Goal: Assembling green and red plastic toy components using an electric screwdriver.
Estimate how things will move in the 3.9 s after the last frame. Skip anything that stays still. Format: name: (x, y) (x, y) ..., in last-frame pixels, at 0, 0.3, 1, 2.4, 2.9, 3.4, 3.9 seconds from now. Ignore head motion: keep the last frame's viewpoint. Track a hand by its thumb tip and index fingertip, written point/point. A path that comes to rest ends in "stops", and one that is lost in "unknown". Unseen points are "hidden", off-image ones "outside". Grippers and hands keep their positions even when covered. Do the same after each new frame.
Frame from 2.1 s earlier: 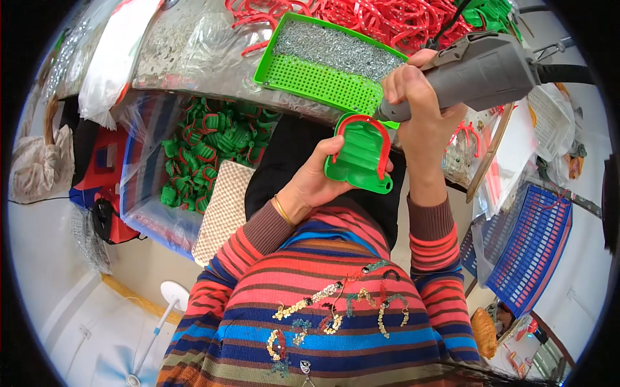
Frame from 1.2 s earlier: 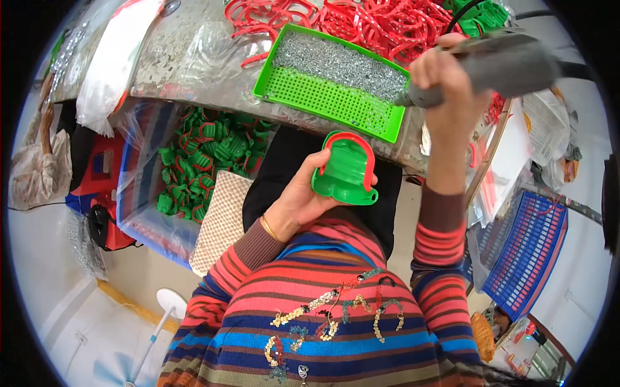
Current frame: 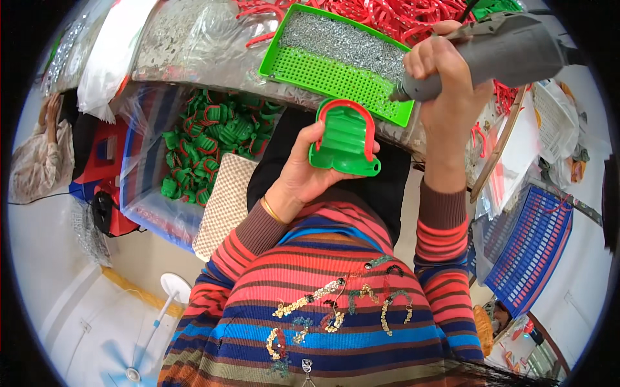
grey electric screwdriver: (484, 60) (490, 96) (490, 105) (509, 150) (450, 68) (444, 67) (444, 68)
left hand: (320, 116)/(365, 124) (320, 110)/(364, 114) (315, 119)/(359, 112) (321, 127)/(360, 124) (306, 125)/(357, 126) (305, 120)/(353, 120) (302, 119)/(356, 127)
right hand: (439, 43)/(438, 26) (429, 88)/(425, 63) (434, 95)/(430, 68) (451, 122)/(448, 90) (407, 59)/(411, 49) stops

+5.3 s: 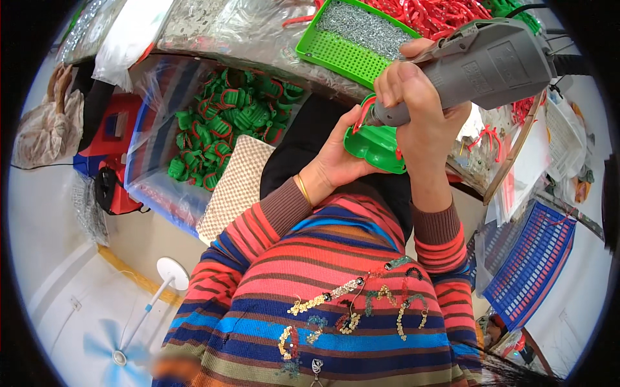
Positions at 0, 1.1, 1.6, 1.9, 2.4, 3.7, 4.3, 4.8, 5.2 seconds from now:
grey electric screwdriver: (467, 73) (529, 55) hidden hidden hidden hidden hidden hidden hidden
green toy jaw with red teeth: (374, 142) (308, 145) hidden hidden hidden hidden hidden hidden hidden
green plastic toy jaw: hidden hidden hidden outside outside (293, 43) (174, 89) (191, 80) (357, 161)
red U-shaped toy teeth strip: hidden hidden hidden hidden hidden hidden outside outside (377, 175)
left hand: (353, 103)/(392, 112) (287, 123)/(318, 130) (266, 39)/(260, 27) outside outside (226, 35)/(265, 9) (143, 96)/(168, 70) (160, 82)/(193, 59) (329, 112)/(376, 125)
right hand: (400, 65)/(400, 45) (533, 61)/(508, 19) (514, 25)/(513, 6) (504, 16)/outside (516, 35)/(531, 19) (323, 38)/(318, 43) (302, 19)/(310, 16) outside (359, 136)/(353, 126)

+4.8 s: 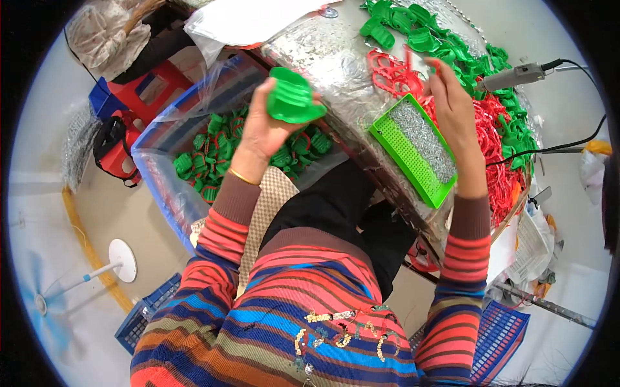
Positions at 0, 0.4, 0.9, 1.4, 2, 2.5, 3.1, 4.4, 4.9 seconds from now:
green plastic toy jaw: (292, 98) (385, 220) (388, 216) (409, 210) (433, 203) (433, 201) (434, 207) (427, 217) (415, 212)
red U-shaped toy teeth strip: (418, 63) (402, 233) (409, 207) (425, 196) (435, 200) (441, 203) (438, 195) (436, 197) (426, 192)
left hand: (273, 81)/(302, 83) (380, 179)/(405, 200) (380, 188)/(408, 194) (402, 189)/(421, 197) (436, 208)/(437, 173) (436, 207)/(435, 174) (437, 211)/(435, 178) (428, 209)/(432, 191) (414, 199)/(424, 189)
right hand: (432, 79)/(428, 68) (400, 202)/(398, 194) (420, 207)/(427, 192) (434, 222)/(441, 213) (440, 221)/(442, 217) (449, 215)/(446, 214) (443, 208)/(439, 206) (436, 219)/(437, 217) (479, 141)/(494, 132)

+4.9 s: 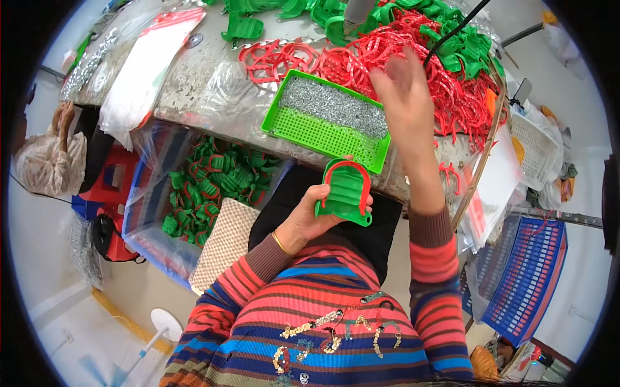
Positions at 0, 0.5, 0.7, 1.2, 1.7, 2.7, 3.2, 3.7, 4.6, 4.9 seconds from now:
grey electric screwdriver: (358, 12) (432, 58) (469, 103) (423, 129) (419, 127) (424, 129) (424, 133) (431, 145) (426, 123) (409, 119)
red U-shaped toy teeth strip: (350, 164) (357, 174) (358, 176) (353, 171) (351, 170) stops
left hand: (329, 184)/(354, 158) (335, 187)/(367, 188) (336, 186)/(368, 191) (330, 180)/(363, 184) unknown
right hand: (375, 75)/(399, 53) (399, 44)/(389, 22) (417, 98)/(412, 82) (388, 121)/(391, 115) (384, 121)/(388, 117) (388, 121)/(392, 115) (380, 126)/(384, 117) (384, 133)/(385, 127) (386, 114)/(389, 105) (373, 114)/(377, 108)

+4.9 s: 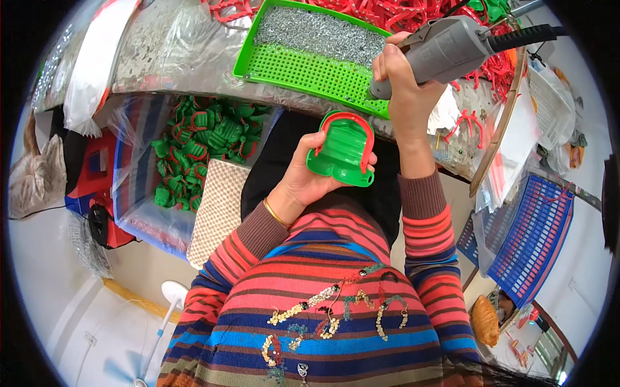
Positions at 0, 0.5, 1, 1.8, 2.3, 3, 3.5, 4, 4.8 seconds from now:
grey electric screwdriver: (434, 56) (436, 58) (482, 79) (439, 61) (455, 65) (470, 141) (474, 148) (526, 157) (444, 63)
red U-shaped toy teeth strip: (351, 120) (348, 117) (349, 116) (348, 117) (348, 118) (349, 119) (349, 118) (345, 123) (341, 113)
right hand: (386, 47)/(390, 39) (387, 50)/(392, 43) (429, 56)/(431, 43) (390, 49)/(395, 45) (412, 46)/(415, 38) (413, 121)/(412, 108) (413, 133)/(410, 117) (497, 135)/(486, 93) (395, 51)/(399, 46)

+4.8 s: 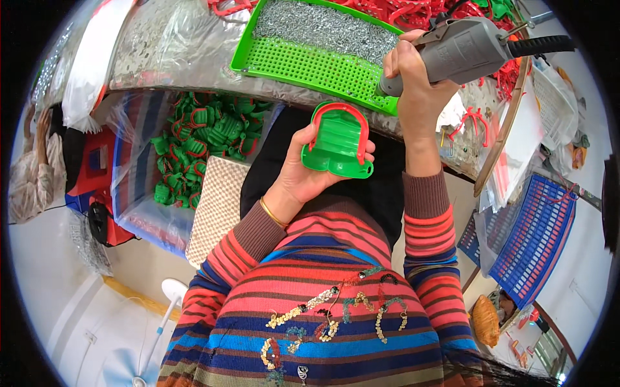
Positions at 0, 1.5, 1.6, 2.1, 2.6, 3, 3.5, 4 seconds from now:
grey electric screwdriver: (449, 55) (435, 74) (441, 83) (442, 91) (538, 44) (526, 10) outside hidden
green plastic toy jaw: (338, 141) (340, 158) (342, 162) (336, 173) (192, 109) hidden hidden hidden
red U-shaped toy teeth strip: (342, 107) (322, 135) (324, 135) (359, 164) (186, 100) hidden hidden hidden
green plastic toy jaw: hidden hidden hidden hidden outside outside outside (269, 61)
left hand: (309, 119)/(357, 122) (314, 116)/(355, 114) (316, 118)/(354, 115) (316, 128)/(348, 130) (168, 116)/(191, 106) (174, 66)/(167, 59) outside (248, 141)/(214, 115)
right hand: (398, 43)/(402, 38) (341, 85)/(335, 73) (344, 91)/(340, 82) (353, 126)/(336, 91) unknown

